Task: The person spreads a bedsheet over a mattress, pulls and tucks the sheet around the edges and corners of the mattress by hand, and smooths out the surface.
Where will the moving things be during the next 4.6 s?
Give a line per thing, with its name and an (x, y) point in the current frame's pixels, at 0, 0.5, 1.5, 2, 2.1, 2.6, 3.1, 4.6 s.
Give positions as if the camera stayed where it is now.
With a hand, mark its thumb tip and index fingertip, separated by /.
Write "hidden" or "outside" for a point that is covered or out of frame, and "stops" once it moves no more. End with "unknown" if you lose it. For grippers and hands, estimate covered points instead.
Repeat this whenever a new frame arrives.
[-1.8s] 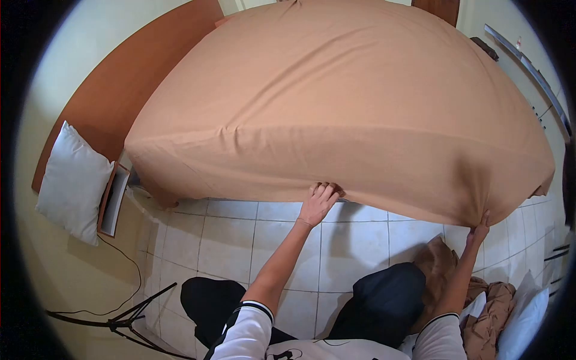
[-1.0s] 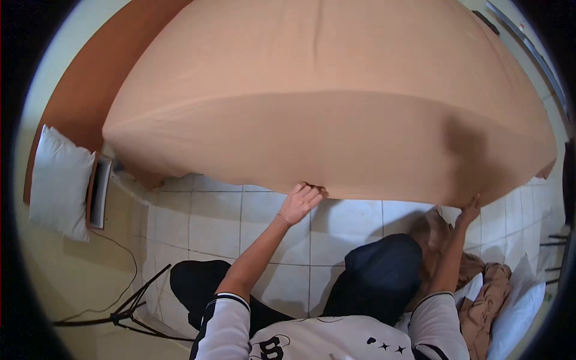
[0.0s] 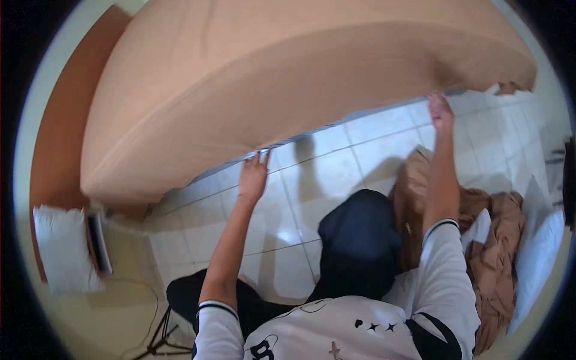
tan bedsheet: (270, 45) (316, 4) outside outside outside outside outside hidden
left hand: (264, 169)/(269, 151) (319, 94)/(342, 62) (372, 9)/outside (363, 13)/outside (364, 15)/outside (347, 50)/(368, 12) (136, 257)/(141, 209) unknown
right hand: (437, 99)/(437, 92) (465, 88)/(461, 86) (487, 122)/(483, 125) (479, 110)/(476, 110) (474, 101)/(471, 102) (496, 88)/(499, 105) (532, 308)/(532, 308) unknown

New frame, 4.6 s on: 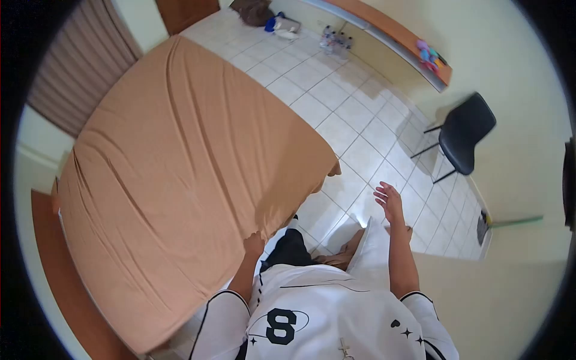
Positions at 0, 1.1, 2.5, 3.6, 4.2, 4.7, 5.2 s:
tan bedsheet: (171, 175) (217, 171) (222, 200) (209, 197) (215, 192) (216, 189) (200, 185)
left hand: (264, 240)/(260, 235) (303, 188)/(308, 191) (332, 197)/(336, 196) (325, 176)/(325, 174) (329, 178)/(332, 178) (326, 177)/(329, 177) (330, 185)/(327, 191)
right hand: (386, 184)/(381, 183) (316, 137)/(319, 138) (346, 156)/(352, 154) (321, 142)/(324, 143) (323, 144)/(325, 143) (322, 143)/(325, 142) (312, 133)/(305, 124)

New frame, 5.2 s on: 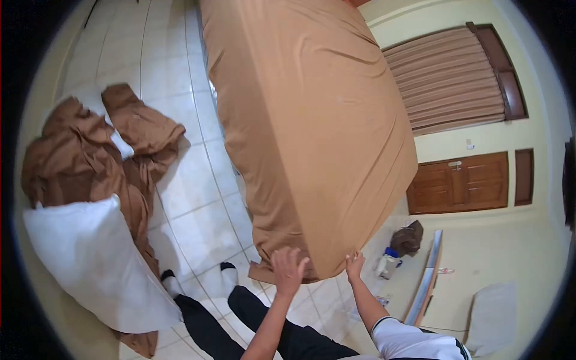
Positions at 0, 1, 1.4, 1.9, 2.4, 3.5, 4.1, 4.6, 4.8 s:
tan bedsheet: (320, 112) (310, 104) (310, 104) (310, 104) (395, 143) (393, 139) (401, 136) (404, 132) (400, 134)
left hand: (306, 259)/(296, 252) (370, 266)/(369, 257) (380, 261)/(382, 251) (390, 243)/(390, 238) (388, 233)/(388, 230) (386, 233)/(384, 233) (406, 209)/(405, 206) (408, 203)/(408, 200) (411, 197)/(411, 193)
right hand: (347, 255)/(357, 250) (378, 252)/(374, 251) (382, 255)/(377, 252) (385, 266)/(383, 266) (404, 216)/(400, 217) (412, 201)/(410, 204) (415, 191)/(412, 194) (416, 187)/(414, 190) (413, 183)/(412, 186)

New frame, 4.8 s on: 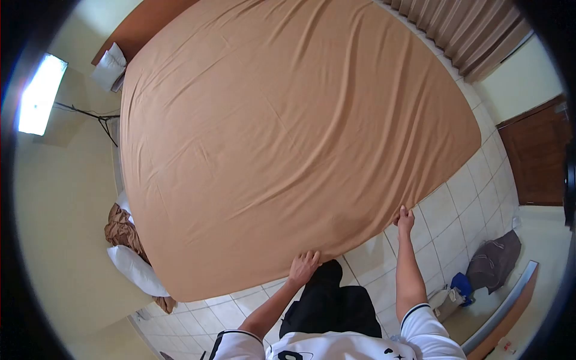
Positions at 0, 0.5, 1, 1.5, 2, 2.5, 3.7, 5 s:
tan bedsheet: (270, 130) (292, 127) (347, 93) (383, 91) (388, 73) (372, 57) (403, 34) (349, 1)
left hand: (317, 262)/(317, 254) (335, 258)/(335, 252) (380, 237)/(377, 231) (424, 204)/(422, 200) (467, 173)/(463, 164) (461, 168)/(460, 164) (491, 139)/(484, 141) (441, 46)/(437, 49)
right hand: (403, 205)/(400, 212) (421, 200)/(416, 207) (452, 184)/(447, 190) (471, 173)/(469, 179) (486, 139)/(483, 145) (490, 141)/(487, 146) (526, 154)/(525, 156) (489, 52)/(489, 55)

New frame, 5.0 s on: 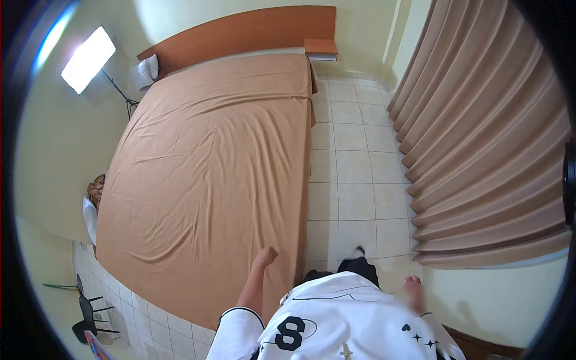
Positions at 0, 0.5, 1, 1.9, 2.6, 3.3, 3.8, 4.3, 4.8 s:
tan bedsheet: (216, 166) (251, 116) (250, 101) (254, 49) (245, 48) (239, 57) (237, 55) (238, 60) (247, 56)
left hand: (277, 253)/(274, 253) (321, 215)/(316, 218) (318, 186)/(313, 190) (304, 75)/(303, 78) (296, 65)/(294, 67) (289, 48)/(287, 49) (273, 46)/(266, 47) (279, 47)/(273, 47) (297, 48)/(296, 50)
right hand: (406, 276)/(406, 278) (430, 197)/(429, 203) (371, 103)/(371, 106) (377, 94)/(379, 97) (297, 40)/(297, 42) (274, 54)/(275, 55) (264, 57)/(264, 58) (259, 56)/(260, 60) (274, 54)/(275, 57)

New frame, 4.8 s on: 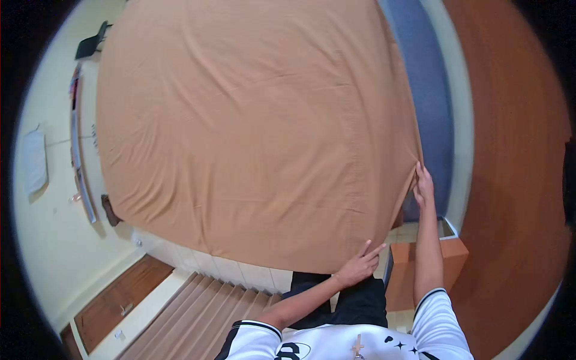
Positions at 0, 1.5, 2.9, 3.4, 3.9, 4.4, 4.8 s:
tan bedsheet: (234, 121) (257, 20) outside outside (278, 20) (260, 55) (258, 73)
left hand: (371, 268)/(373, 261) (348, 64)/(342, 44) (361, 56)/(347, 36) (358, 60)/(349, 42) (356, 60)/(349, 39) (400, 229)/(401, 201) (388, 255)/(391, 247)
right hand: (419, 163)/(413, 161) (407, 63)/(405, 65) (397, 11)/(405, 16) (394, 12)/(400, 6) (392, 74)/(394, 62) (397, 165)/(402, 156) (399, 198)/(410, 188)

